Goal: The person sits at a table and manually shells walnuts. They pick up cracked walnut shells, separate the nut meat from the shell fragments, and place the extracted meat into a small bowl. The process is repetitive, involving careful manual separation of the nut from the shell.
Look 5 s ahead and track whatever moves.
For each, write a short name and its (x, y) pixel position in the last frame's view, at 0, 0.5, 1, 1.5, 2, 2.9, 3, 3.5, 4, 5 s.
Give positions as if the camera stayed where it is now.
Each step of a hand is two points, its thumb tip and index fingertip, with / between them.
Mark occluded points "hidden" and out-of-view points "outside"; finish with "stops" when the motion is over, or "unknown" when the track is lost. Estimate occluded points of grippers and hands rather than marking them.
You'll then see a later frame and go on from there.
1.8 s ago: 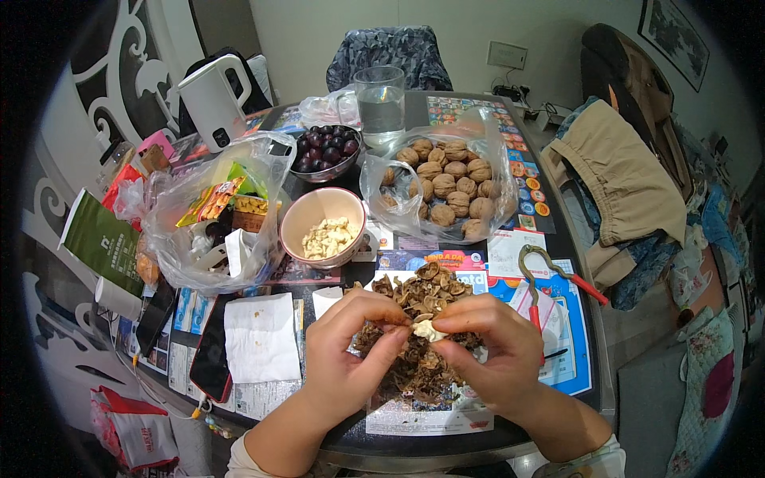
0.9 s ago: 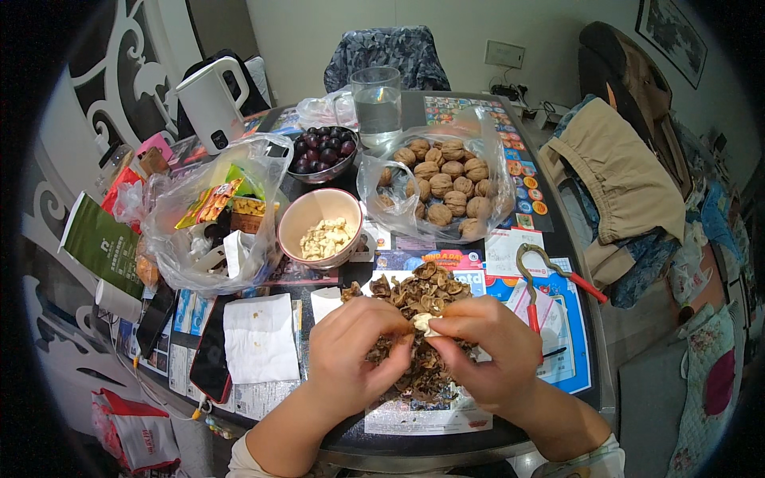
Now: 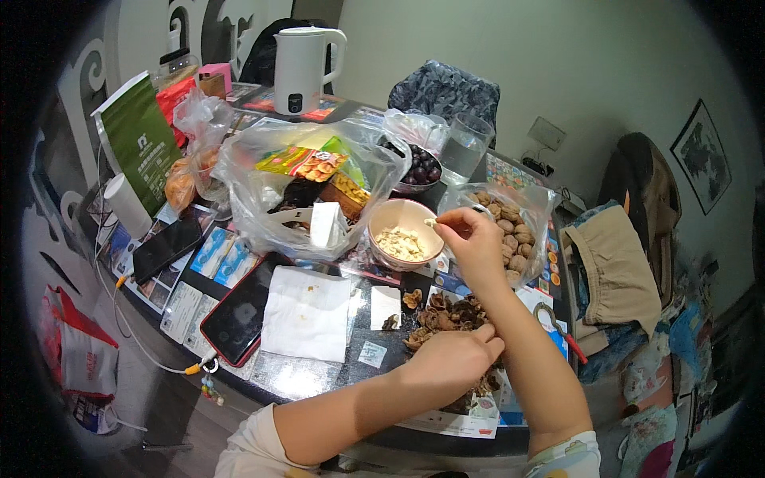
pale walnut kernel piece: (432, 222) (506, 273) (496, 317) (509, 317) (506, 321) (479, 296) (474, 294) (480, 289) (493, 318) (496, 319)
pale walnut kernel fragment: hidden hidden hidden hidden (516, 318) (507, 318) (495, 289) hidden hidden hidden
left hand: (478, 363)/(488, 350) (480, 328)/(499, 313) (496, 320)/(485, 324) (495, 323)/(497, 316) (495, 327)/(494, 313) (473, 299)/(478, 288) (468, 296)/(469, 287) (472, 294)/(467, 288) (480, 322)/(480, 309) (479, 328)/(483, 318)
right hand: (439, 227)/(441, 223) (513, 282)/(516, 271) (498, 330)/(508, 316) (511, 327)/(520, 310) (521, 322)/(517, 309) (521, 317)/(504, 304) (508, 287)/(493, 275) (491, 297)/(485, 280) (503, 326)/(498, 314) (503, 326)/(500, 316)

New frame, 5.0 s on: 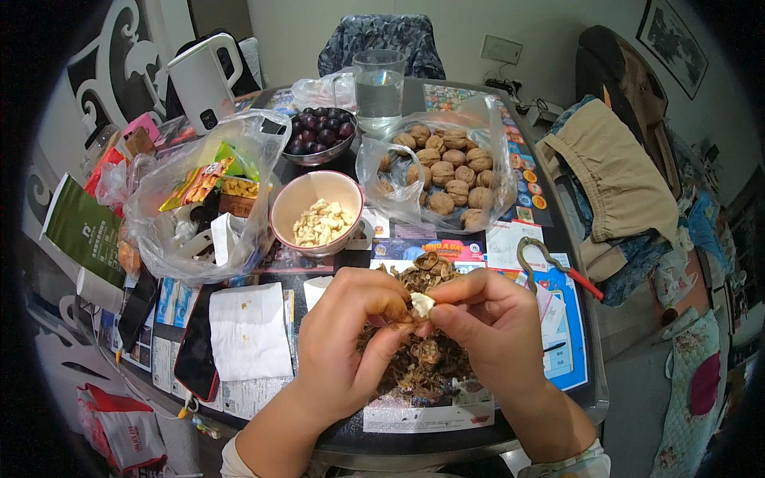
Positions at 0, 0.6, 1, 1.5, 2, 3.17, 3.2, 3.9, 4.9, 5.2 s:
pale walnut kernel piece: (421, 304) (434, 296) (422, 316) (422, 317) (432, 310) (424, 313) stops
left hand: (399, 322)/(395, 309) (406, 330)/(395, 314) (412, 331)/(405, 317) (407, 327)/(396, 315) (406, 329)/(395, 317) (398, 321)/(396, 309) stops
right hand: (433, 312)/(431, 296) (450, 298)/(429, 277) (435, 318)/(421, 290) (429, 327)/(437, 306) (445, 303)/(448, 304) (423, 335)/(431, 310) (424, 337)/(431, 312) (430, 344)/(428, 318) (429, 338)/(424, 310) (432, 335)/(429, 306)

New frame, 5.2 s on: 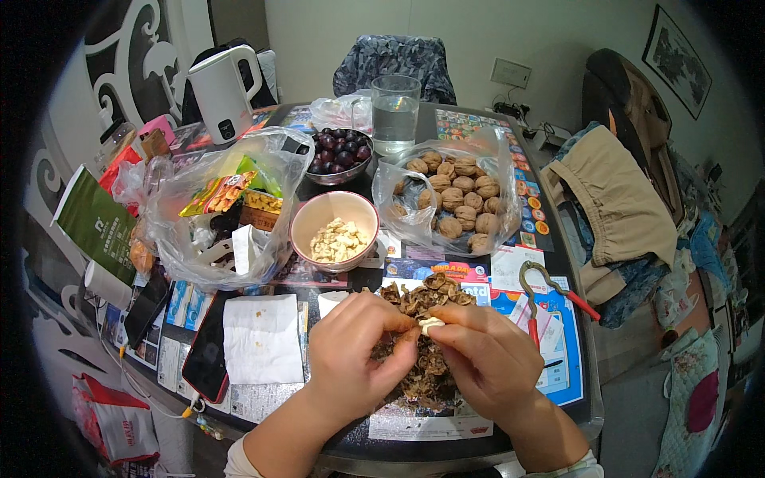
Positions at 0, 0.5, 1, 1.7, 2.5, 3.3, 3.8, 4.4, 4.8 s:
pale walnut kernel piece: (430, 325) (429, 330) (401, 255) hidden hidden hidden hidden hidden hidden
walnut kernel piece with dark skin: hidden hidden (335, 331) (366, 318) (404, 302) (445, 345) (447, 337) (441, 342) (444, 344)
left hand: (408, 334)/(403, 329) (408, 333)/(400, 328) (427, 358)/(431, 350) (337, 310)/(337, 294) (400, 318)/(399, 282) (441, 357)/(433, 335) (415, 334)/(418, 325) (429, 347)/(427, 331) (427, 345)/(426, 333)
right hand: (440, 346)/(440, 319) (436, 343)/(439, 323) (409, 263)/(409, 250) unknown

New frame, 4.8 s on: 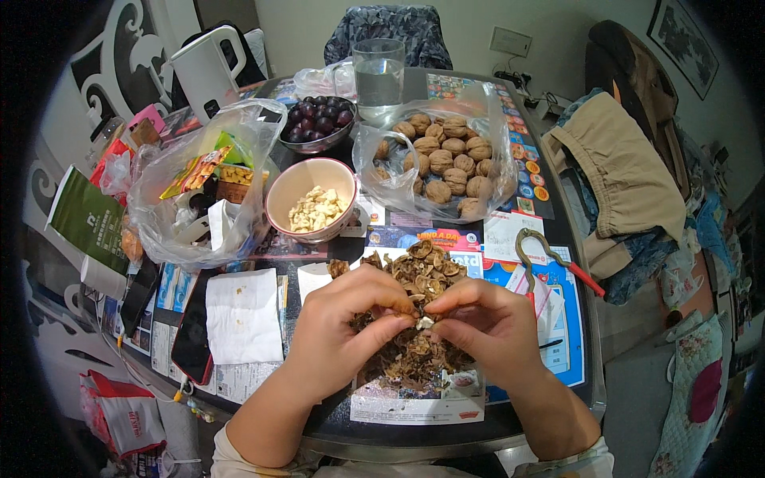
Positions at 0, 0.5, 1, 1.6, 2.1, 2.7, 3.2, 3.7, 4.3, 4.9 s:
left hand: (404, 322)/(402, 308) (404, 320)/(400, 310) (416, 331)/(408, 314) (417, 324)/(415, 307) (413, 320)/(411, 307) (417, 326)/(412, 313) (391, 296)/(395, 289) (287, 213)/(286, 206) (413, 325)/(411, 308) (411, 319)/(407, 307)
right hand: (435, 329)/(429, 305) (435, 325)/(429, 300) (432, 329)/(427, 303) (440, 324)/(442, 297) (434, 329)/(438, 303) (434, 328)/(435, 303) (439, 318)/(440, 296) (437, 313)/(440, 293) (434, 322)/(435, 297) (429, 328)/(434, 303)

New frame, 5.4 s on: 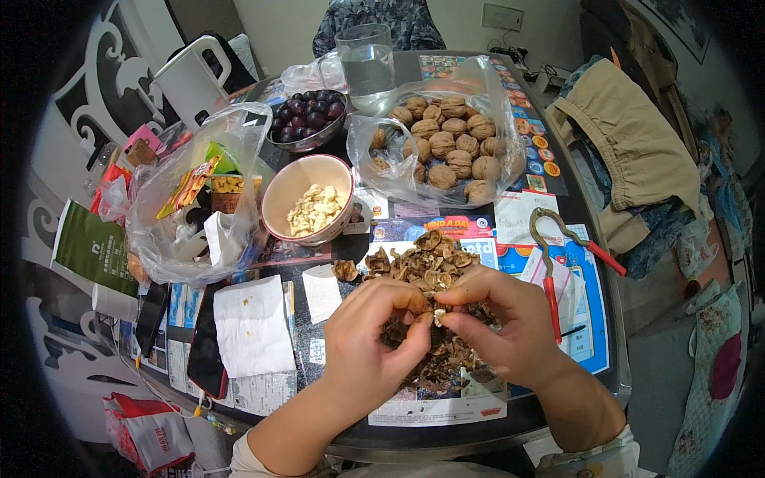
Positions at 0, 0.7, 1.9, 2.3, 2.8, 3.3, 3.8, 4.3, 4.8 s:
left hand: (421, 318)/(416, 306) (415, 308)/(413, 299) (417, 318)/(411, 304) (411, 316)/(403, 308) (410, 314)/(404, 296) (415, 317)/(407, 304) stops
right hand: (446, 324)/(444, 298) (451, 318)/(445, 292) (427, 328)/(437, 289) (438, 326)/(422, 294) (450, 309)/(434, 299) (453, 301)/(433, 303) (455, 295)/(447, 294) (453, 301)/(450, 304) (447, 312)/(454, 299)

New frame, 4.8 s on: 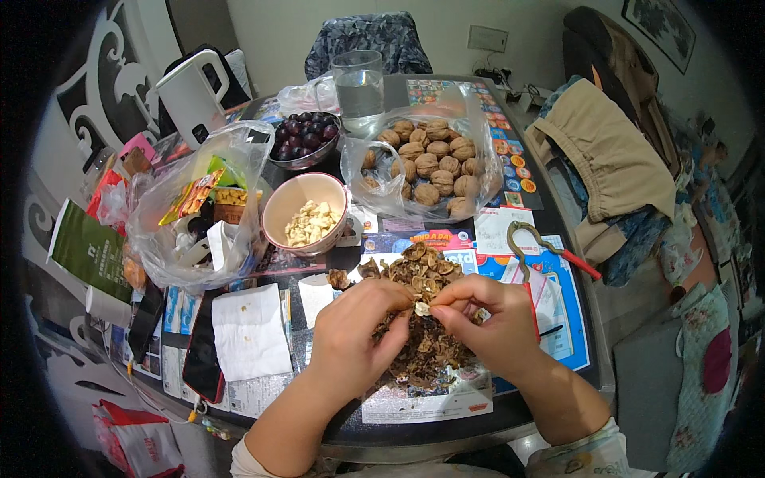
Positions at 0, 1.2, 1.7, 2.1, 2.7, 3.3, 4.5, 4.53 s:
walnut kernel piece with dark skin: (422, 308) (404, 281) (422, 290) (431, 305) (424, 297) (424, 307) (418, 299) (416, 301)
left hand: (403, 317)/(401, 303) (383, 289)/(376, 281) (402, 306)/(392, 297) (400, 297)/(394, 284) (412, 308)/(402, 300) (411, 312)/(403, 302) (392, 304)/(391, 288) (393, 306)/(393, 289)
right hand: (432, 311)/(439, 300) (411, 292)/(410, 270) (438, 288)/(431, 268) (441, 297)/(423, 280) (425, 309)/(414, 274) (435, 305)/(407, 280) (429, 301)/(407, 279) (429, 302)/(407, 281)

